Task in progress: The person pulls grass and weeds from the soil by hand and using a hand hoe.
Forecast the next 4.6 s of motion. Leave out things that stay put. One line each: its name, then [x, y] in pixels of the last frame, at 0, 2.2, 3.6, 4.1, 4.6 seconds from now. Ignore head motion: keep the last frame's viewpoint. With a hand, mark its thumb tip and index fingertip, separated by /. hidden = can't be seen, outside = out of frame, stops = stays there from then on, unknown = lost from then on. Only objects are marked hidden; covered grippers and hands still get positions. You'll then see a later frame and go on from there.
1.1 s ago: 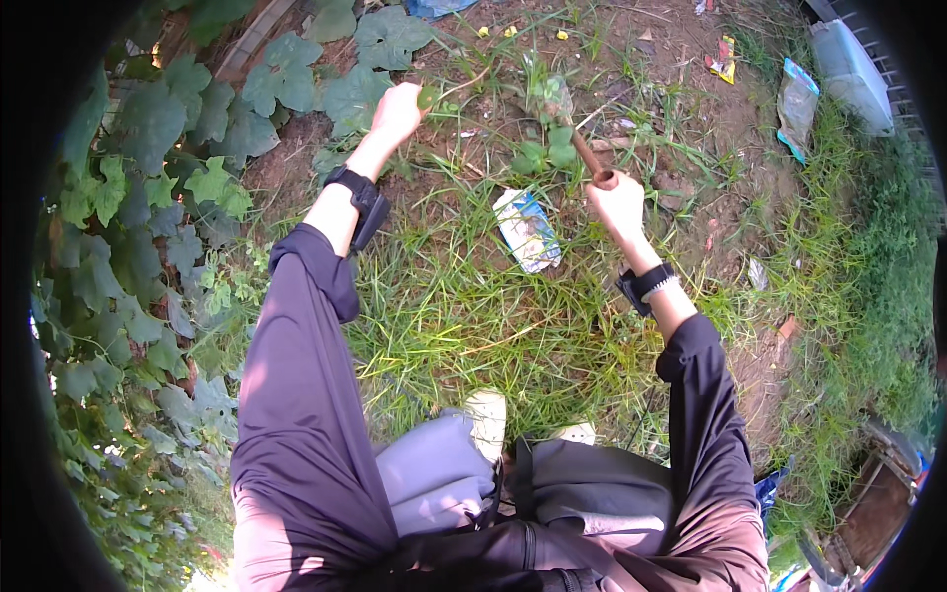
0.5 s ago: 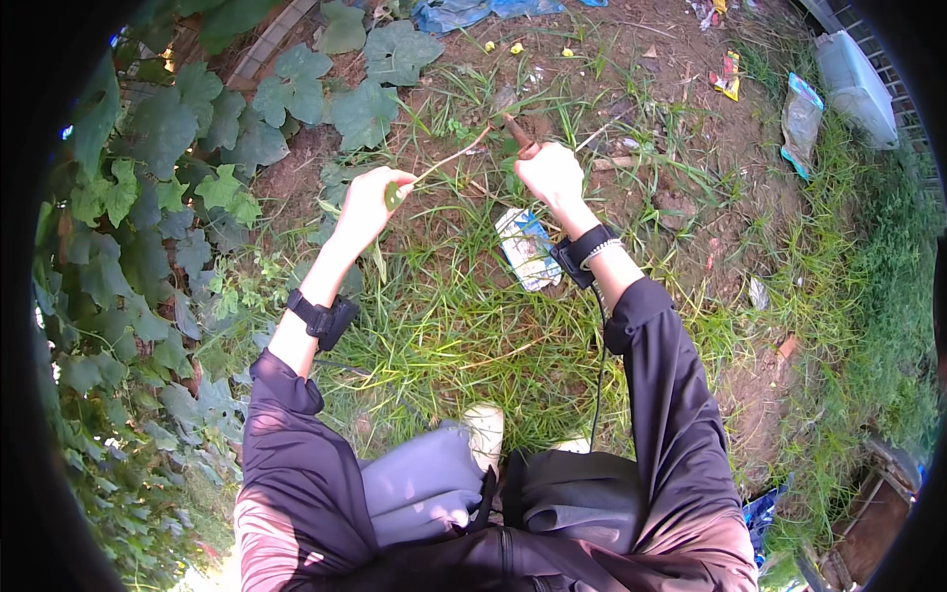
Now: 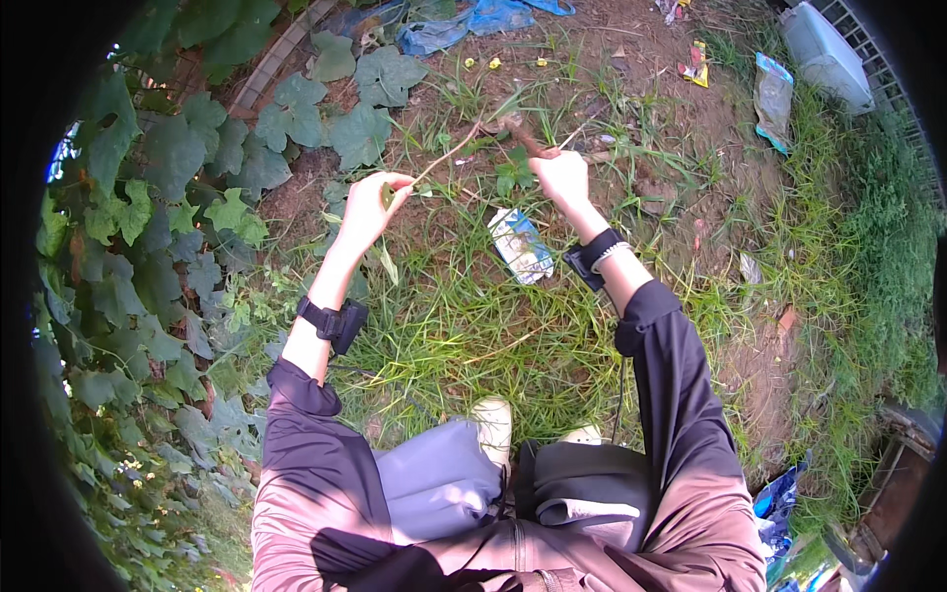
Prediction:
hand hoe with rusty metal handle: [521, 135] [583, 218] [643, 302] [662, 290] [641, 290]
left hand: [408, 189]/[407, 179] [500, 232]/[501, 211] [522, 148]/[522, 147] [490, 219]/[486, 213] [435, 342]/[427, 311]
right hand: [530, 162]/[537, 164] [581, 262]/[581, 270] [654, 381]/[663, 366] [666, 367]/[676, 351] [664, 367]/[669, 351]

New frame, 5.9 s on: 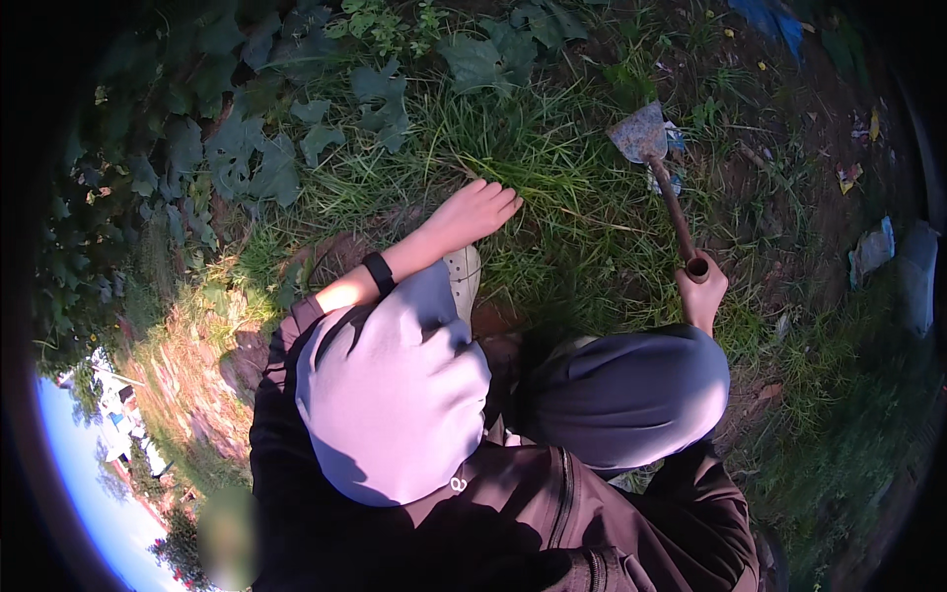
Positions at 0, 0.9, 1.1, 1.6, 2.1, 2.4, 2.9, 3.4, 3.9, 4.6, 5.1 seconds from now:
hand hoe with rusty metal handle: [667, 192] [631, 250] [626, 231] [631, 213] [651, 184] [641, 213] [658, 189] [647, 186] [618, 218] [619, 162] [598, 168]
flattened blue and white carton: [667, 158] [667, 158] [667, 158] [667, 158] [669, 125] stops
left hand: [493, 216]/[518, 198] [475, 196]/[503, 175] [488, 223]/[512, 200] [500, 204]/[509, 190] [520, 172]/[534, 155] [525, 178]/[541, 160] [561, 167]/[579, 150] [561, 119]/[572, 107] [490, 138]/[501, 123] [475, 141]/[486, 127] [508, 100]/[517, 82]
right hand: [679, 269]/[688, 252] [648, 338]/[657, 318] [634, 299]/[642, 285] [637, 283]/[645, 270] [649, 238]/[654, 236] [645, 266]/[651, 261] [667, 235]/[671, 236] [652, 231]/[658, 230] [629, 277]/[636, 266] [628, 203]/[634, 203] [616, 216]/[624, 212]

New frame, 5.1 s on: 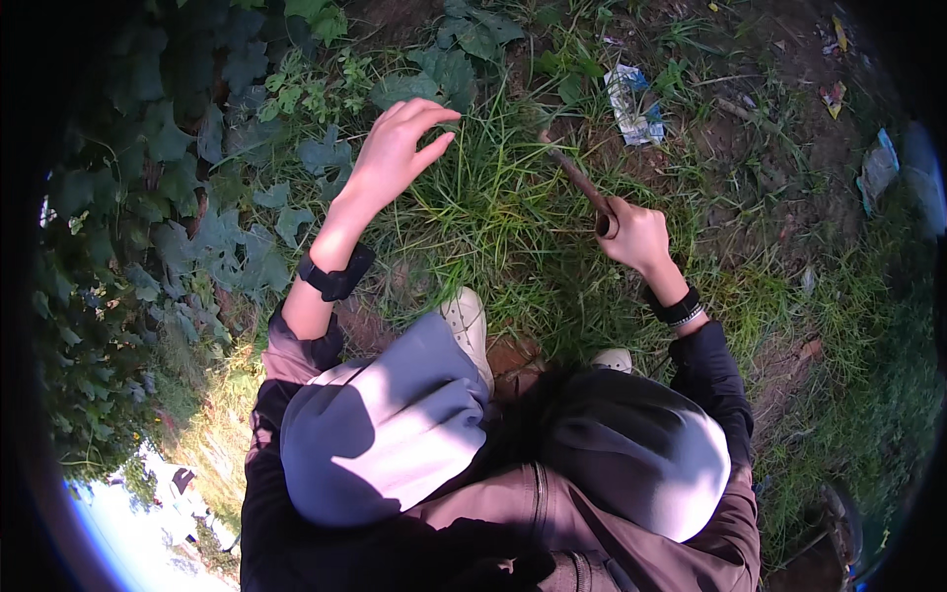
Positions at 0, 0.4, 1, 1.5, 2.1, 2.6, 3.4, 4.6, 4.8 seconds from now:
hand hoe with rusty metal handle: [574, 175] [634, 249] [667, 261] [672, 283] [651, 266] [637, 233] [639, 256] [626, 226] [639, 241]
left hand: [451, 138]/[456, 115] [530, 163]/[539, 126] [564, 125]/[591, 123] [567, 116]/[560, 117] [505, 160]/[533, 127] [502, 211]/[515, 176] [521, 209]/[530, 180] [566, 101]/[593, 93] [592, 106]/[606, 103]
right hand: [607, 221]/[615, 214] [679, 314]/[684, 304] [686, 341]/[695, 330] [681, 367]/[692, 345] [665, 341]/[673, 326] [661, 296]/[666, 286] [657, 314]/[663, 301] [647, 292]/[653, 278] [656, 315]/[662, 300]

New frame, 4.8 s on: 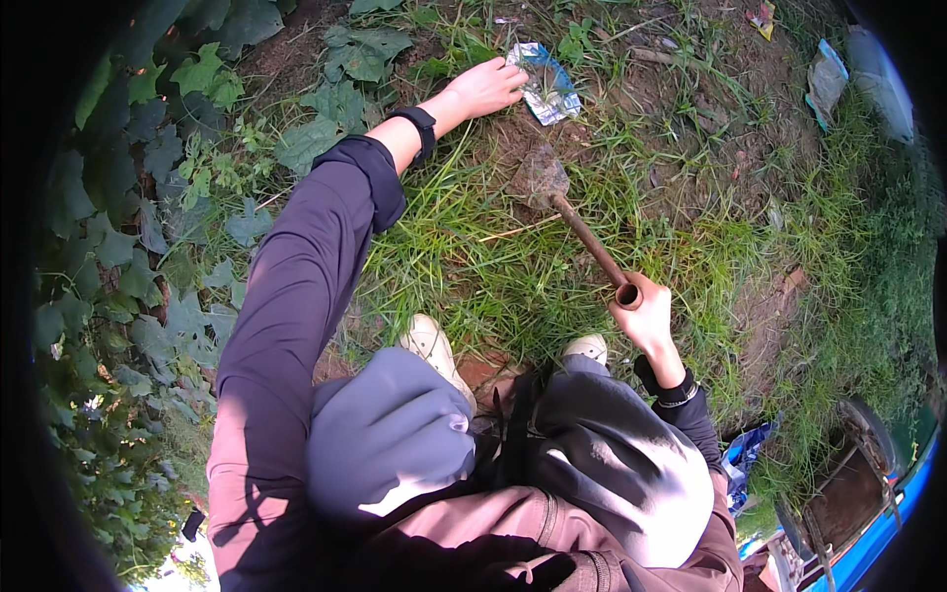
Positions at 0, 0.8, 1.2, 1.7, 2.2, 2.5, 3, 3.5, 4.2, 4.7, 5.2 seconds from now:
hand hoe with rusty metal handle: [579, 225] [551, 172] [538, 156] [548, 208] [566, 218] [564, 214] [576, 232] [572, 229] [574, 231] [563, 208] [578, 189]
flattened blue and white carton: [543, 83] [538, 64] stops
tuft of green grass: hidden hidden hidden hidden [470, 111] [470, 111] [470, 111] [441, 104] [459, 117] [387, 81] [158, 324]
left hand: [499, 95]/[514, 87] [473, 86]/[472, 88] [461, 79]/[460, 78] [469, 68]/[498, 41] [441, 93]/[444, 87] [453, 108]/[471, 75] [436, 88]/[434, 88] [418, 111]/[421, 97] [429, 111]/[429, 110] [349, 108]/[348, 95] [179, 342]/[161, 340]
right hand: [614, 297]/[618, 279] [574, 234]/[585, 230] [561, 213]/[568, 207] [580, 274]/[588, 264] [598, 288]/[605, 279] [592, 278]/[597, 273] [585, 293]/[591, 288] [590, 298]/[596, 286] [598, 302]/[605, 291] [597, 281]/[600, 260] [623, 236]/[623, 225]

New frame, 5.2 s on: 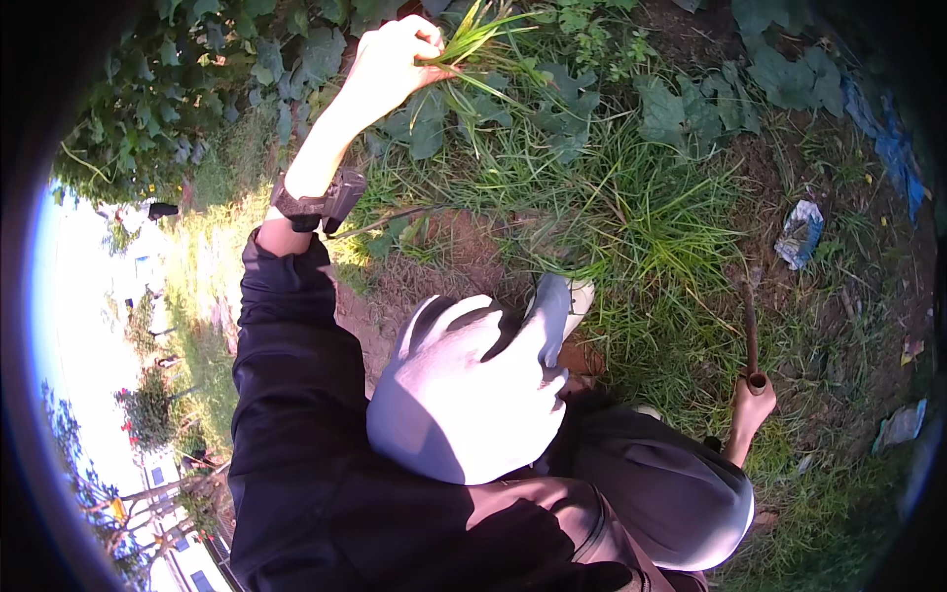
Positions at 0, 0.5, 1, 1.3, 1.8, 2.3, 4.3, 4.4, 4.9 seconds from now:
hand hoe with rusty metal handle: [750, 326] [771, 310] [760, 310] [769, 309] [764, 337] [756, 426] [773, 374] [776, 369] [756, 409]
tuft of green grass: [476, 40] [256, 316] [306, 355] hidden hidden hidden hidden hidden hidden
left hand: [442, 72]/[432, 49] [259, 336]/[246, 337] [323, 365]/[315, 373] [334, 328]/[309, 313] [445, 162]/[446, 139] [691, 216]/[721, 201] [734, 246]/[758, 249] [736, 248]/[759, 251] [719, 244]/[739, 242]
right hand: [745, 379]/[748, 372] [777, 348]/[777, 357] [778, 351]/[776, 360] [764, 357]/[764, 362] [745, 394]/[750, 391] [710, 474]/[722, 471] [747, 395]/[741, 397] [752, 387]/[745, 390] [723, 443]/[731, 442]

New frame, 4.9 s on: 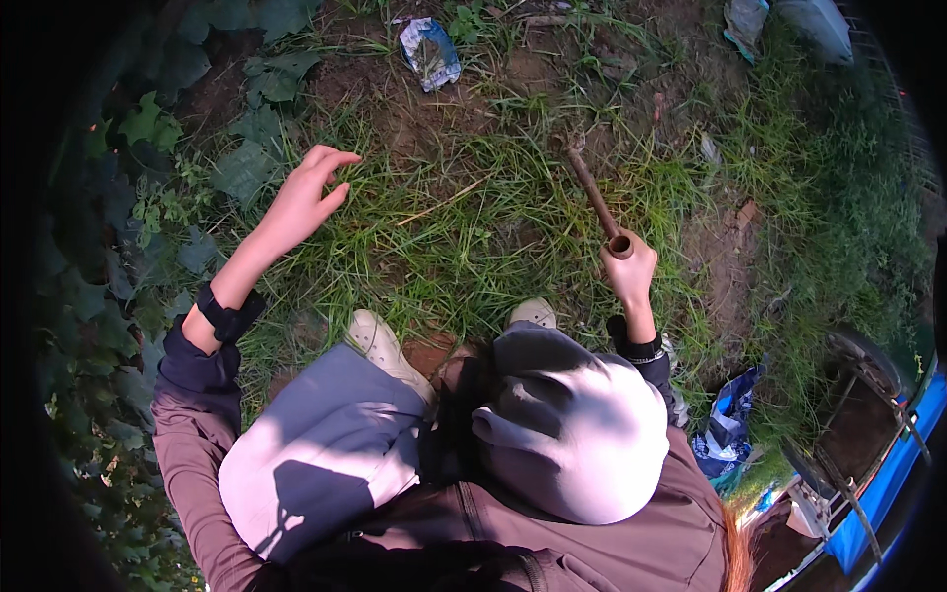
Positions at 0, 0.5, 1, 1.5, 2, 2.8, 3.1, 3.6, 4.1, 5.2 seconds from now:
hand hoe with rusty metal handle: [590, 188] [550, 167] [573, 216] [578, 217] [545, 232] [532, 196] [545, 226] [559, 252] [533, 221] [541, 244]
left hand: [343, 187]/[356, 158] [367, 172]/[385, 144] [357, 178]/[371, 151] [339, 206]/[340, 187] [323, 199]/[329, 178] [337, 199]/[340, 174] [334, 197]/[338, 174] [323, 190]/[332, 166] [366, 190]/[374, 171] [343, 159]/[345, 140]
right hand: [604, 247]/[611, 234] [556, 214]/[563, 207] [600, 273]/[605, 256] [616, 288]/[618, 268] [579, 296]/[583, 276] [568, 262]/[572, 242] [584, 291]/[587, 278] [594, 324]/[599, 303] [566, 283]/[570, 264] [586, 311]/[587, 288]

